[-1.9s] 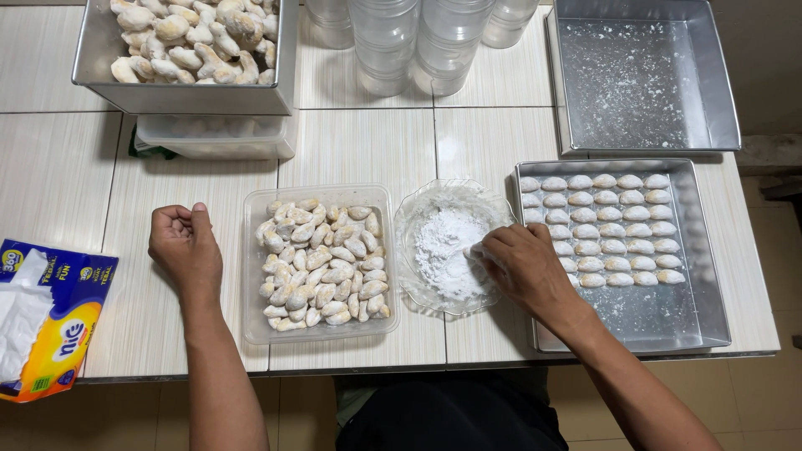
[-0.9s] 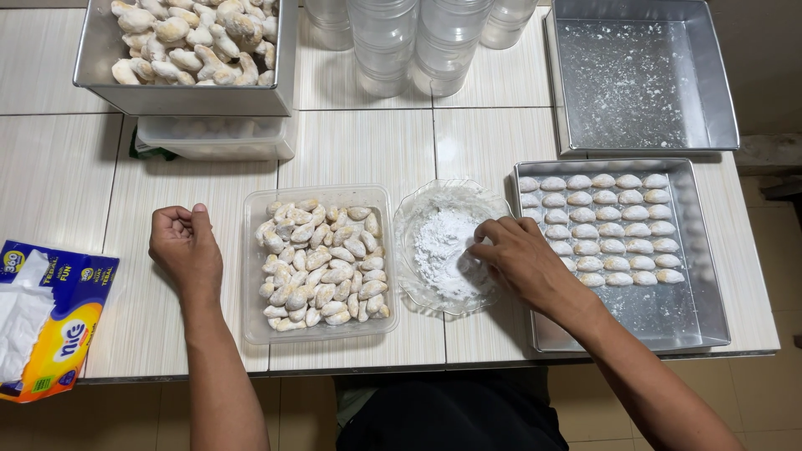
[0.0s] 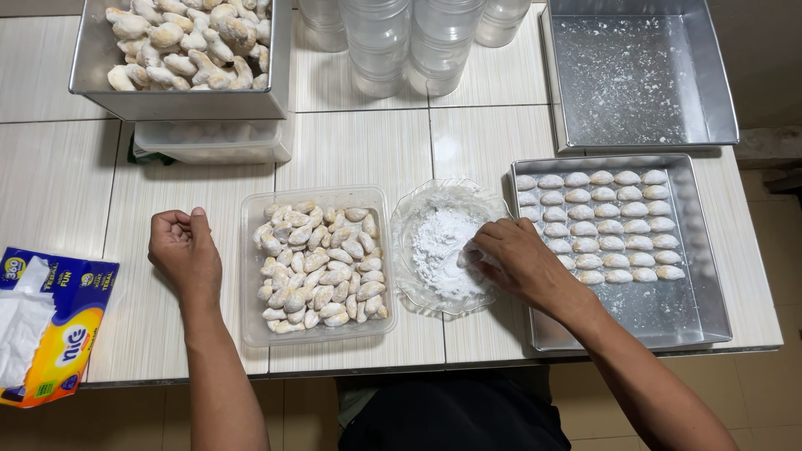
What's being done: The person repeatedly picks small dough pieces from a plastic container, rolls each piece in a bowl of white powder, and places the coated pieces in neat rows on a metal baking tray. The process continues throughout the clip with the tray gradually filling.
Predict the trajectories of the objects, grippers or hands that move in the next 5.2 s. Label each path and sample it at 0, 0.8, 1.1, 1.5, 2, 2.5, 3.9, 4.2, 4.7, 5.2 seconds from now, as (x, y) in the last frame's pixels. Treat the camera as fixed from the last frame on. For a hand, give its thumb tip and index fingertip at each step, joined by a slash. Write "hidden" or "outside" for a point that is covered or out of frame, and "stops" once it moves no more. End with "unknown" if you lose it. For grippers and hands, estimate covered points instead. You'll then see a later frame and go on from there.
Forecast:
small oval dough piece: (472, 256) (586, 281) (595, 297) stops
small oval dough piece: hidden hidden hidden hidden hidden hidden hidden hidden (389, 238) (452, 292)
right hand: (481, 267)/(478, 259) (594, 291)/(595, 271) (605, 308)/(607, 291) (598, 306)/(603, 295) (599, 306)/(600, 294) (601, 305)/(601, 294) (356, 250)/(356, 251) (359, 252)/(354, 245) (390, 248)/(387, 240) (459, 294)/(458, 285)

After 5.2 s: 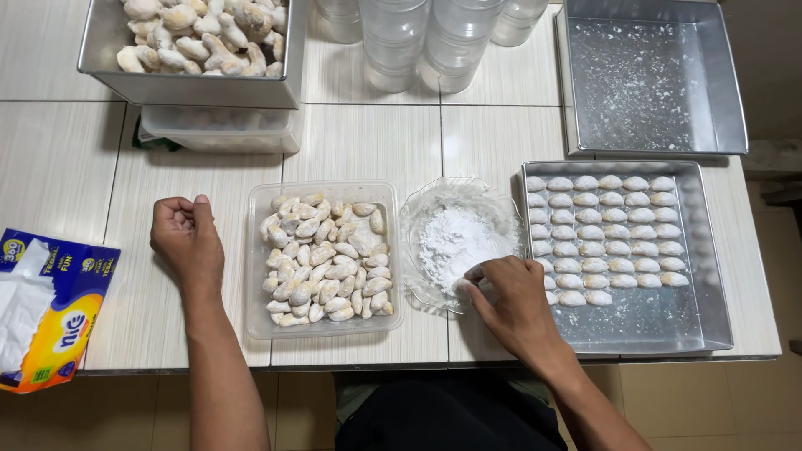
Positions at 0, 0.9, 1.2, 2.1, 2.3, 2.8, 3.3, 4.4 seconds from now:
small oval dough piece: (461, 287) (475, 254) (474, 258) (463, 262) (464, 268) (461, 267) (468, 263) (484, 249)
right hand: (468, 289)/(467, 280) (480, 265)/(478, 259) (481, 266)/(475, 254) (468, 268)/(474, 265) (469, 273)/(474, 269) (468, 273)/(465, 264) (485, 270)/(480, 263) (498, 263)/(482, 258)

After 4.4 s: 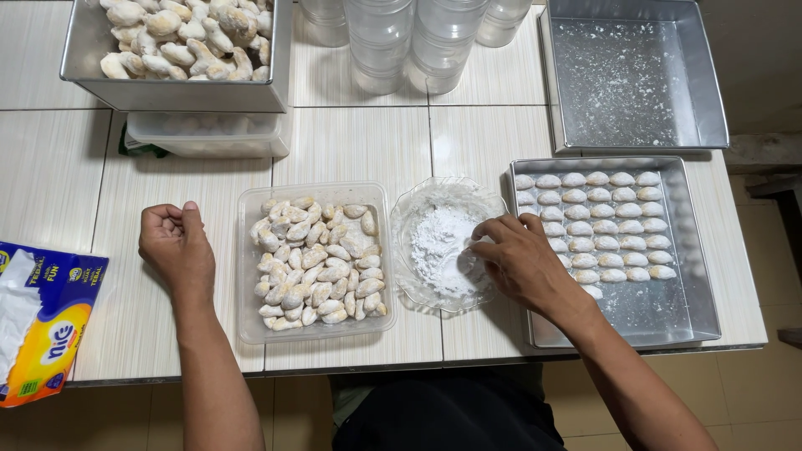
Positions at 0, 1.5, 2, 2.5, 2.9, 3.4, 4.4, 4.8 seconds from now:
small oval dough piece: (474, 248) (470, 253) (467, 253) (466, 246) (469, 239) (495, 253) (623, 293) (616, 293)
right hand: (488, 262)/(472, 258) (483, 262)/(478, 256) (477, 264)/(476, 253) (479, 255)/(466, 242) (481, 247)/(465, 229) (501, 260)/(496, 246) (632, 302)/(628, 286) (625, 303)/(625, 287)

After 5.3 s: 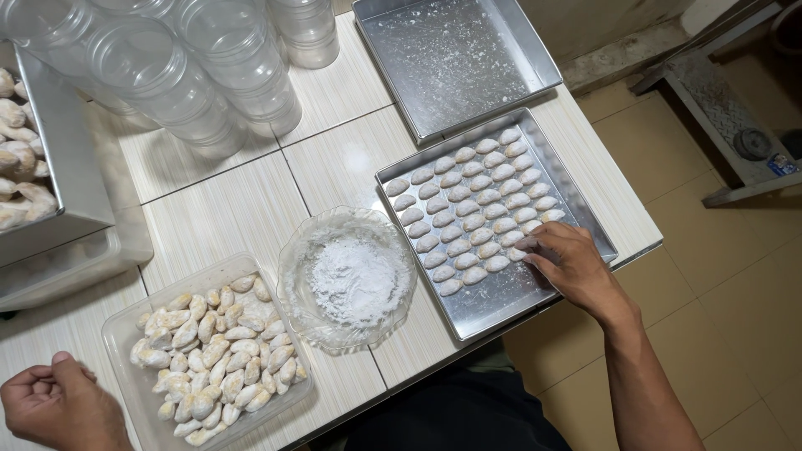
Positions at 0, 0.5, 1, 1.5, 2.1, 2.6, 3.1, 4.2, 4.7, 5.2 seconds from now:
small oval dough piece: hidden hidden hidden hidden hidden hidden (204, 308) (360, 315) (362, 304) (359, 290)
right hand: (526, 258)/(517, 248) (526, 254)/(520, 247) (403, 287)/(404, 280) (333, 304)/(326, 304) (235, 341)/(229, 331) (238, 330)/(235, 324) (239, 323)/(224, 319) (371, 318)/(367, 308) (380, 313)/(368, 306) (374, 298)/(364, 291)

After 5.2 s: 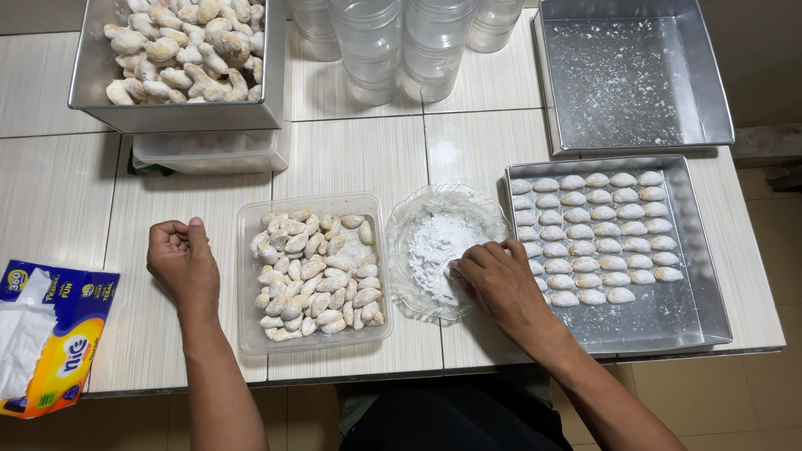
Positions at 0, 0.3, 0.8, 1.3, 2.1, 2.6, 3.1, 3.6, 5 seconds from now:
small oval dough piece: (454, 268) (466, 257) (459, 263) (456, 264) (454, 265) (458, 264) (466, 254) (463, 252) (479, 254)
right hand: (464, 281)/(459, 270) (474, 267)/(471, 260) (469, 273)/(465, 267) (468, 272)/(462, 267) (468, 278)/(459, 268) (466, 276)/(464, 265) (472, 256)/(473, 259) (468, 258)/(470, 250) (479, 260)/(476, 247)

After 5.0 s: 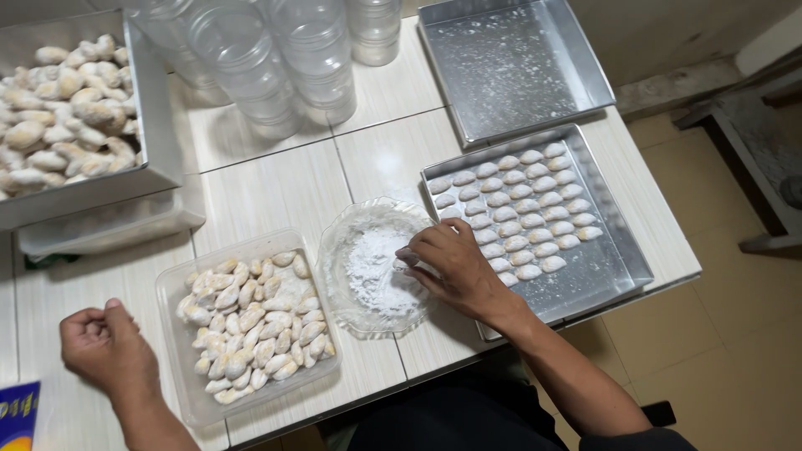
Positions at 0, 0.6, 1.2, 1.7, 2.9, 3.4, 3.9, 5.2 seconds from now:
small oval dough piece: (403, 263) (592, 253) (578, 257) (577, 260) (555, 269) stops
right hand: (408, 268)/(401, 257) (589, 264)/(589, 249) (582, 269)/(578, 254) (581, 270)/(582, 254) (391, 289)/(392, 281) (329, 298)/(324, 288) (310, 342)/(304, 347) (368, 302)/(367, 291)

